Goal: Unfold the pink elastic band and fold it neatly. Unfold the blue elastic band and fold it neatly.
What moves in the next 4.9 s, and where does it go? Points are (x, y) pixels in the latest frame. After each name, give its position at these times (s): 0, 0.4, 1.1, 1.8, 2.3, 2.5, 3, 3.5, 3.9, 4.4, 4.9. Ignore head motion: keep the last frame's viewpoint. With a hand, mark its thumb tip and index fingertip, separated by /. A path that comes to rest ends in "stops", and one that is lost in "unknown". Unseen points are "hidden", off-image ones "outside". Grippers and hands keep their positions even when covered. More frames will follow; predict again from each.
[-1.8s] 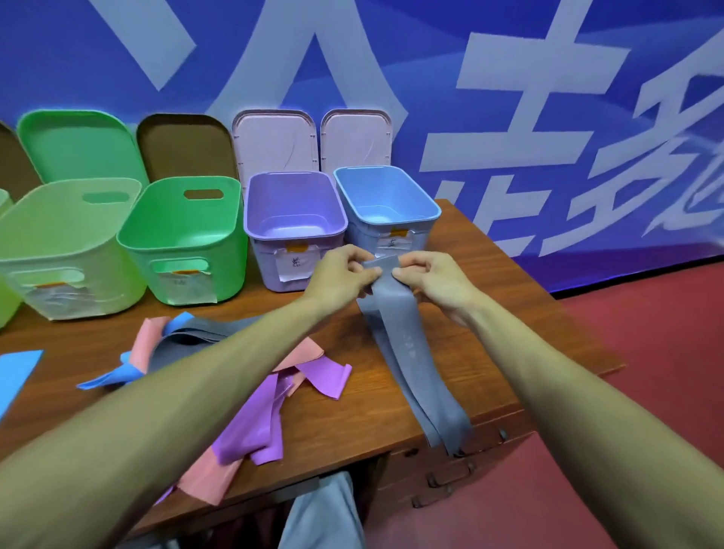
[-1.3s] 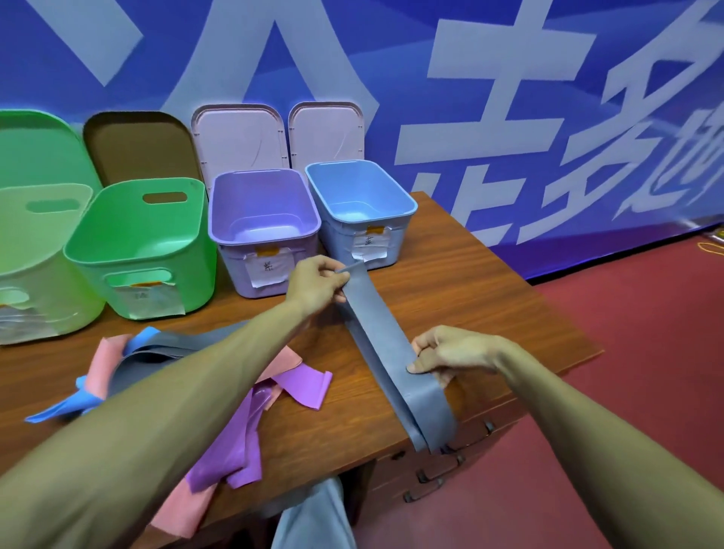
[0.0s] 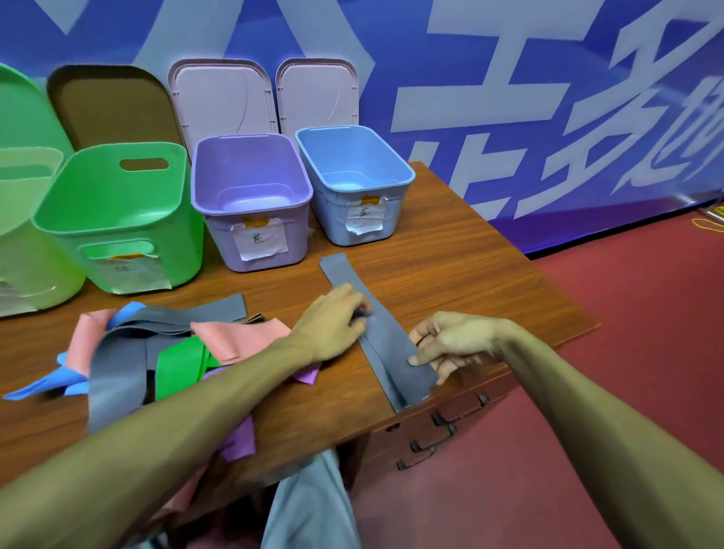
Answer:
gray elastic band: (385, 331) (378, 341) (326, 376) stops
pink elastic band: (238, 338) (238, 338) (238, 338) (224, 344) (186, 322) (96, 288) outside outside outside outside outside
left hand: (360, 315)/(367, 306) (366, 339)/(374, 319) (204, 331)/(218, 318) (208, 341)/(206, 331) (176, 329)/(170, 333) (136, 311)/(131, 317) (107, 267)/(122, 264) outside outside outside outside
right hand: (409, 363)/(404, 359) (404, 381)/(407, 371) (297, 317)/(309, 316) (276, 333)/(272, 332) (246, 264)/(233, 262) (144, 199)/(127, 189) outside (97, 145)/(90, 134) outside/(7, 249) outside outside

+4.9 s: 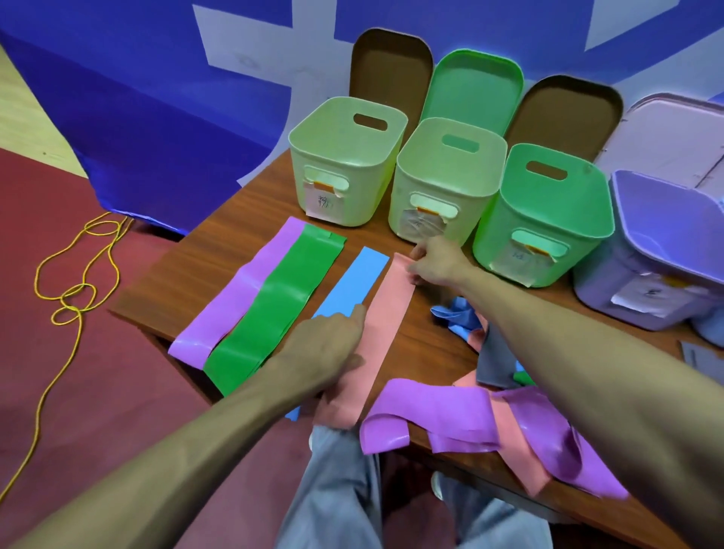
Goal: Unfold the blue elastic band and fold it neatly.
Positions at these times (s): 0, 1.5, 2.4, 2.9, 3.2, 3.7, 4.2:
pink elastic band: (376, 336) (368, 350) stops
purple elastic band: (436, 413) (428, 414) (475, 418) (497, 418) (524, 384) (573, 298) (315, 288)
left hand: (364, 350)/(357, 318) (418, 398)/(424, 382) (445, 380)/(476, 367) (499, 370)/(502, 363) (494, 354)/(521, 307) (545, 317)/(557, 313) (307, 321)/(307, 301)
right hand: (413, 270)/(410, 266) (459, 409)/(448, 391) (505, 377)/(501, 392) (513, 376)/(517, 369) (567, 291)/(561, 299) (722, 91)/(691, 97) (395, 179)/(397, 181)

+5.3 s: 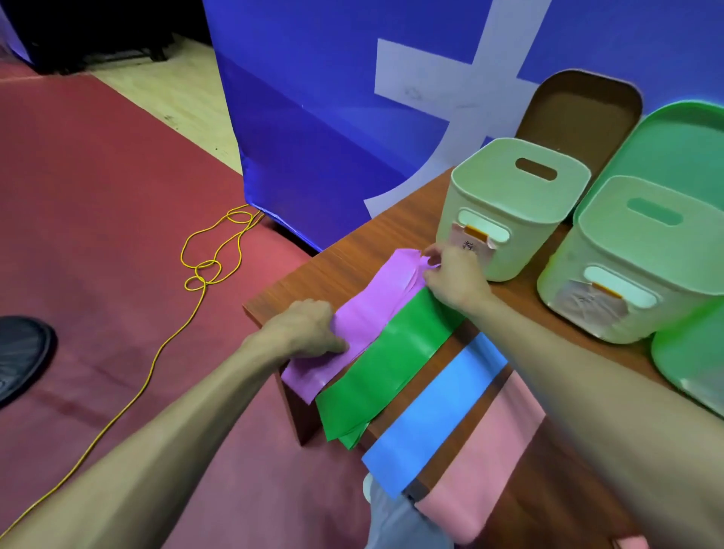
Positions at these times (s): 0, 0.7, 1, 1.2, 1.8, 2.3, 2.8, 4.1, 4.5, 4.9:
purple elastic band: (362, 317) (356, 302) (358, 304) (355, 305) (363, 290) (387, 272) stops
green elastic band: (390, 362) (390, 362) (390, 362) (390, 362) (390, 362) (394, 357) (410, 350) (437, 342) (448, 387) (452, 372)
green elastic band: hidden hidden hidden hidden (395, 306) (415, 293) (425, 285) (447, 344) (377, 359) (382, 352)
left hand: (348, 343)/(322, 335) (332, 305)/(319, 303) (333, 308)/(324, 301) (335, 308)/(324, 297) (338, 302)/(351, 287) (401, 310)/(400, 296) (422, 299)/(417, 298) (402, 332)/(449, 317) (422, 303)/(421, 309) (438, 312)/(436, 302)
right hand: (432, 272)/(423, 256) (407, 254)/(424, 252) (428, 267)/(426, 267) (429, 264)/(426, 263) (407, 260)/(420, 244) (456, 272)/(459, 270) (477, 284)/(480, 281) (480, 231)/(473, 223) (493, 280)/(484, 271) (499, 300)/(489, 290)

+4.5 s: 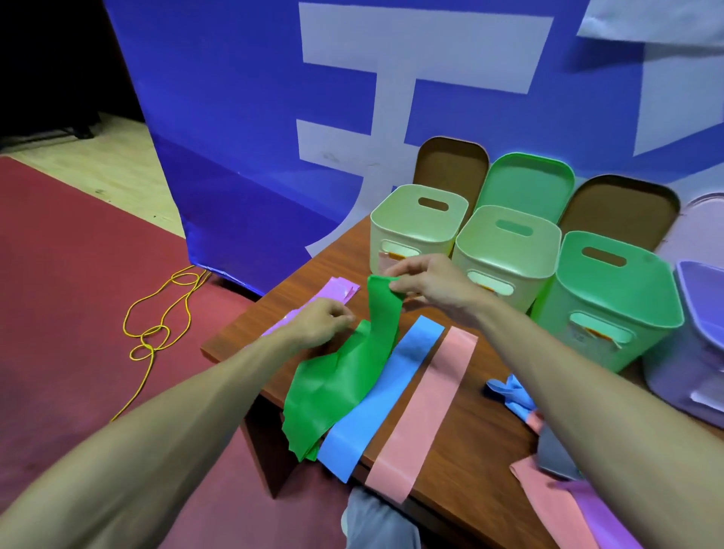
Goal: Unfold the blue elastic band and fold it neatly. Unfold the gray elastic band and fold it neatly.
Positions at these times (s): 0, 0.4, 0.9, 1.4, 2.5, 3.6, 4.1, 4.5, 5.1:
green elastic band: (360, 362) (369, 356) (352, 341) (342, 303) (373, 281) (357, 321) (329, 337) (334, 359) (325, 398)
green elastic band: (322, 371) (327, 367) (327, 340) (316, 310) (329, 310) (282, 314) (282, 314) (282, 314) (292, 331)
left hand: (352, 319)/(353, 325) (369, 326)/(365, 317) (388, 255)/(387, 245) (343, 200)/(355, 197) (330, 268)/(356, 271) (367, 328)/(378, 321) (330, 348)/(340, 336) (327, 385)/(319, 358) (295, 384)/(301, 365)
right hand: (392, 289)/(383, 283) (403, 304)/(394, 298) (393, 262)/(390, 249) (367, 194)/(364, 180) (395, 180)/(391, 173) (388, 245)/(388, 236) (394, 255)/(397, 248) (382, 305)/(380, 301) (330, 329)/(326, 324)

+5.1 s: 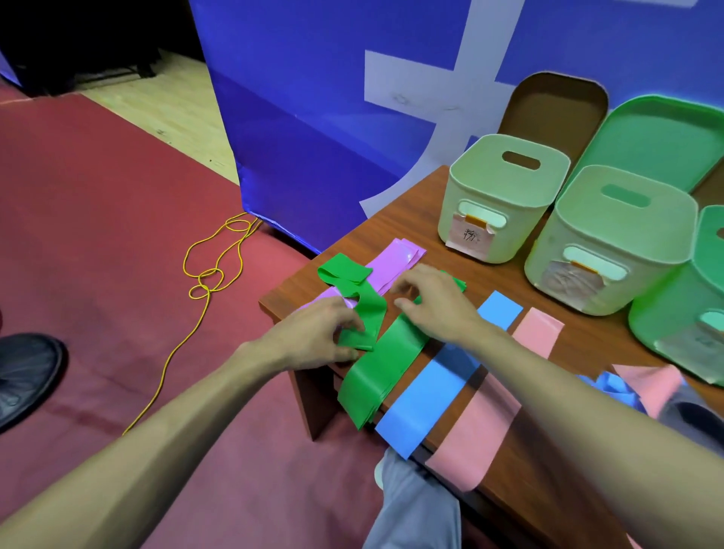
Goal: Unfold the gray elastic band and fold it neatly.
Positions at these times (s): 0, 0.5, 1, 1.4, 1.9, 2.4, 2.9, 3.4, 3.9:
green elastic band: (389, 357) (389, 357) (389, 357) (389, 357) (389, 357) (389, 357) (389, 357) (402, 346) (425, 323)
green elastic band: (362, 299) (357, 294) (403, 247) (444, 280) (392, 362) (386, 363) (393, 339) (402, 339) (425, 317)
left hand: (355, 352)/(361, 331) (364, 285)/(367, 282) (402, 253)/(409, 240) (407, 290)/(397, 313) (379, 367)/(369, 362) (381, 366)/(370, 368) (382, 353)/(369, 351) (395, 351)/(377, 325) (403, 339)/(406, 320)
right hand: (396, 297)/(392, 291) (365, 292)/(364, 280) (437, 113)/(426, 113) (509, 143)/(499, 142) (460, 270)/(457, 273) (455, 310)/(451, 302) (448, 276)/(443, 272) (457, 285)/(447, 272) (487, 272)/(479, 251)

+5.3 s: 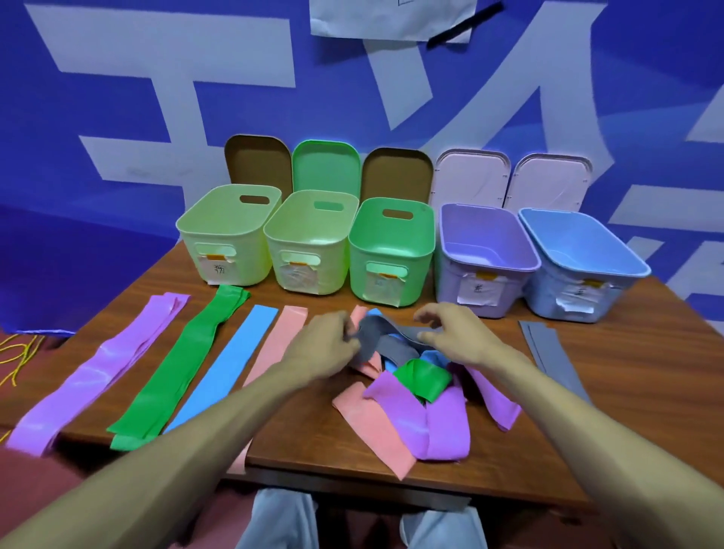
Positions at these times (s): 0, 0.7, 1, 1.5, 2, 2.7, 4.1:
gray elastic band: (382, 331) (490, 253) (595, 254) (610, 383) (588, 396) (587, 411) (557, 374)
left hand: (351, 340)/(349, 339) (502, 184)/(512, 159) (600, 150)/(604, 140) (556, 286)/(554, 283) (539, 315)/(537, 313) (549, 356)/(550, 348) (353, 352)/(361, 347)
right hand: (420, 333)/(413, 317) (476, 267)/(473, 250) (554, 293)/(546, 299) (637, 431)/(636, 421) (617, 435)/(607, 421) (603, 452)/(609, 425) (440, 327)/(450, 326)

